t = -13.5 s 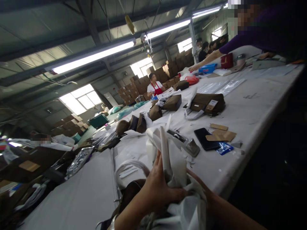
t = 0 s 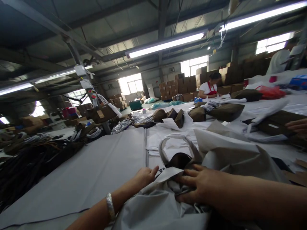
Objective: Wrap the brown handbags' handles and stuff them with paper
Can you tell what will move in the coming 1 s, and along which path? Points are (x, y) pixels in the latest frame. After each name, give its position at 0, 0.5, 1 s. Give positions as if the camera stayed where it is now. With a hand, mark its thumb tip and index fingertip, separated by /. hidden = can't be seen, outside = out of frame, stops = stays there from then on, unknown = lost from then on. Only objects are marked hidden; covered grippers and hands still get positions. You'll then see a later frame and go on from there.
large white stuffing paper sheet: (168, 198) (162, 196) (165, 200)
dark strap with wrapped clasps: (160, 171) (154, 167) (149, 163)
left hand: (159, 164)/(154, 180) (156, 179)/(162, 182) (161, 166)/(163, 166)

